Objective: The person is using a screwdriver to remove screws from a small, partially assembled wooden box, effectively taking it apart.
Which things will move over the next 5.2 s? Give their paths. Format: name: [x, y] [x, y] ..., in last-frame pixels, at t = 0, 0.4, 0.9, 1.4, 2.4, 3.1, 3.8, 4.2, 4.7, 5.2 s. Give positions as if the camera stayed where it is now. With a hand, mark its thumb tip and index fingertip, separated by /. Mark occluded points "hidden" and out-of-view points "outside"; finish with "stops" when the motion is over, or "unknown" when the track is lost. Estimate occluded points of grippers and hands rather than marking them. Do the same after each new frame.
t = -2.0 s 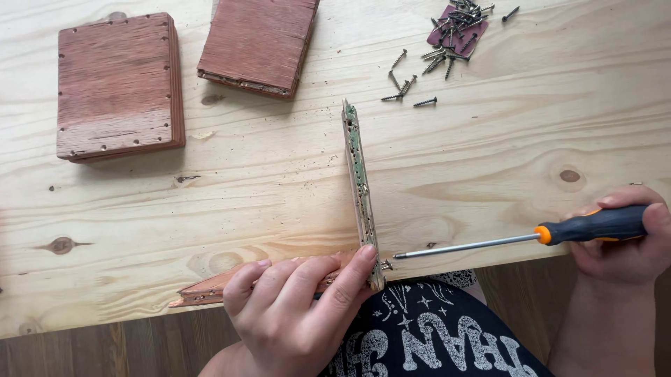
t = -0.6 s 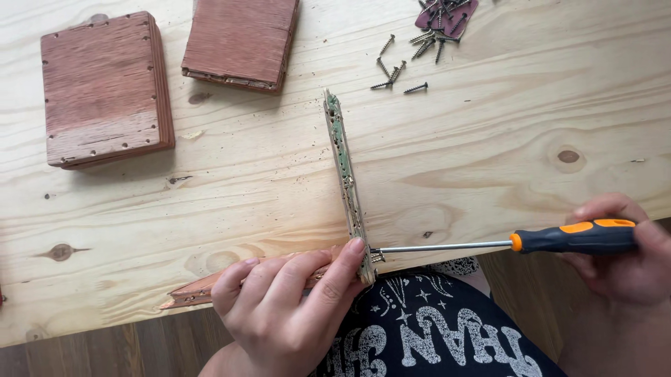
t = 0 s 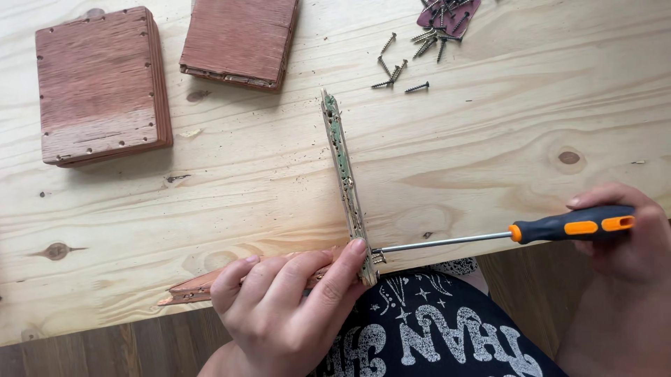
screwdriver with dark blue and orange handle: [517, 232] [517, 227] [519, 223] [519, 221] [524, 220] [510, 220] [510, 221] [510, 221] [510, 221] [518, 217]
reddish plywood panel with metal clasp: [259, 279] [258, 277] [263, 279] [266, 280] [270, 276] [285, 273] stops
left hand: [365, 275]/[362, 245] [372, 281]/[361, 246] [373, 278]/[363, 246] [375, 279]/[364, 246] [378, 276]/[365, 246] stops
right hand: [633, 210]/[580, 198] [620, 223]/[589, 183] [620, 224]/[592, 181] [628, 212]/[580, 176] [614, 206]/[587, 181] [595, 210]/[580, 194] [595, 210]/[580, 191] [596, 215]/[580, 191] [596, 214]/[580, 191] [605, 213]/[588, 191]

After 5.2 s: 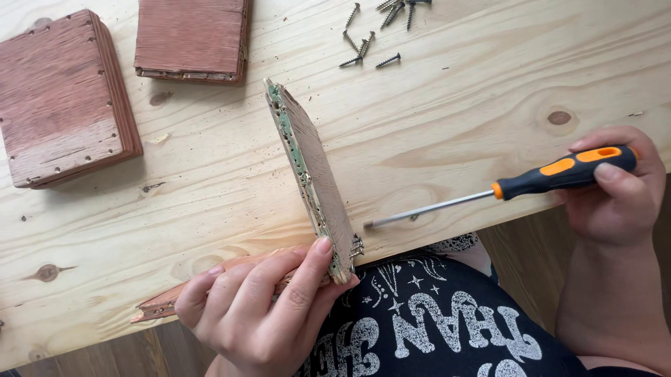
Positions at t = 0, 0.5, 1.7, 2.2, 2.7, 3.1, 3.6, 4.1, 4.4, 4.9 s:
screwdriver with dark blue and orange handle: [499, 190] [597, 65] [516, 66] stops
reddish plywood panel with metal clasp: [236, 284] [223, 302] [217, 314] [224, 321] [222, 313] [213, 316] [203, 325] [208, 318] [208, 315] [211, 308]
plywood panel with green-stained edge: [312, 181] [306, 190] [300, 197] [304, 201] [303, 194] [298, 196] [287, 205] [286, 203] [287, 200] [293, 194]
metal screw: hidden hidden hidden hidden hidden [352, 245] [406, 63] [387, 48] stops
left hand: [341, 271]/[326, 244] [341, 283]/[323, 248] [343, 281]/[324, 256] [350, 286]/[324, 256] [345, 282]/[324, 252] [343, 286]/[322, 251] [330, 294]/[315, 260] [333, 291]/[313, 254] [334, 289]/[314, 254] [339, 284]/[317, 250]
right hand: [595, 174]/[577, 152] [627, 134]/[668, 113] [390, 215]/[381, 210] [400, 69]/[402, 44] [367, 244]/[369, 243] [370, 242]/[369, 236] [409, 91]/[414, 83] [360, 245]/[382, 240] [366, 251]/[375, 242] [374, 243]/[376, 240]

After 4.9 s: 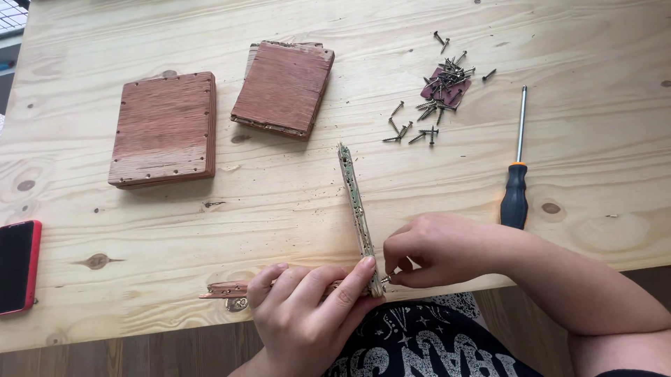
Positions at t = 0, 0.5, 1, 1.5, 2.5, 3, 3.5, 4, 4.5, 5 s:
reddish plywood panel with metal clasp: [286, 290] [284, 293] [280, 294] [282, 292] [278, 297] [279, 298] [279, 303] stops
plywood panel with green-stained edge: [360, 219] [359, 221] [354, 223] [356, 222] [355, 226] stops
metal screw: [388, 276] [413, 204] [435, 144] stops
metal screw: hidden [383, 287] [384, 287] [384, 286] [425, 163] [411, 151] stops
left hand: [382, 290]/[370, 261] [381, 292]/[371, 264] [377, 295]/[367, 263] [378, 292]/[369, 264] [377, 297]/[368, 268] [377, 298]/[364, 268] [377, 295]/[365, 265] [375, 298]/[362, 267] [378, 297]/[369, 266] [358, 298]/[363, 263]
right hand: [399, 279]/[401, 277] [427, 151]/[431, 137] [388, 286]/[398, 282] [388, 288]/[395, 282] [424, 177]/[430, 171] [385, 292]/[393, 293] [389, 289]/[392, 283] [383, 295]/[393, 288] [390, 298]/[391, 289] [385, 293]/[400, 288]

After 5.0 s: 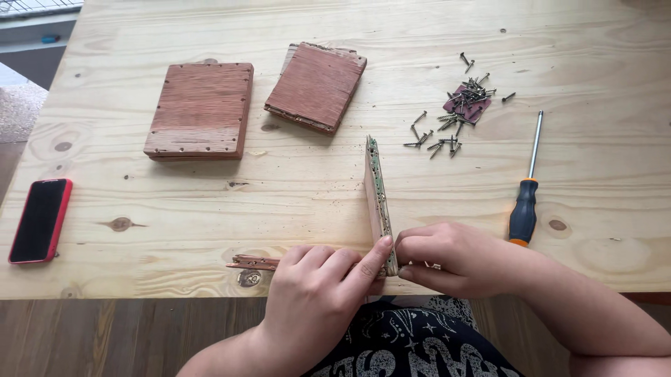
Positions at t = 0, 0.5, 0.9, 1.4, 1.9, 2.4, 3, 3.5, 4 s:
reddish plywood panel with metal clasp: [306, 267] [304, 276] [302, 274] [300, 270] [300, 270] [302, 271] [294, 277] [284, 147] [318, 82]
plywood panel with green-stained edge: [380, 205] [382, 206] [379, 205] [379, 205] [378, 206] [379, 207] [375, 210] [401, 222] [397, 208]
metal screw: [402, 266] [398, 270] [397, 269] [397, 272] [400, 271] [419, 247] [471, 155] hidden hidden
left hand: [379, 270]/[388, 238] [369, 266]/[396, 240] [371, 265]/[395, 240] [368, 263]/[397, 240] [369, 265]/[397, 241] [368, 263]/[397, 241] [350, 271]/[372, 238] [257, 149]/[250, 150] [296, 71]/[276, 51]
right hand: [400, 274]/[415, 272] [400, 272]/[406, 271] [399, 278]/[400, 269] [395, 274]/[402, 264] [395, 281]/[399, 267] [419, 249]/[423, 249] [401, 288]/[364, 201] [419, 224]/[408, 207] [419, 226]/[417, 226]

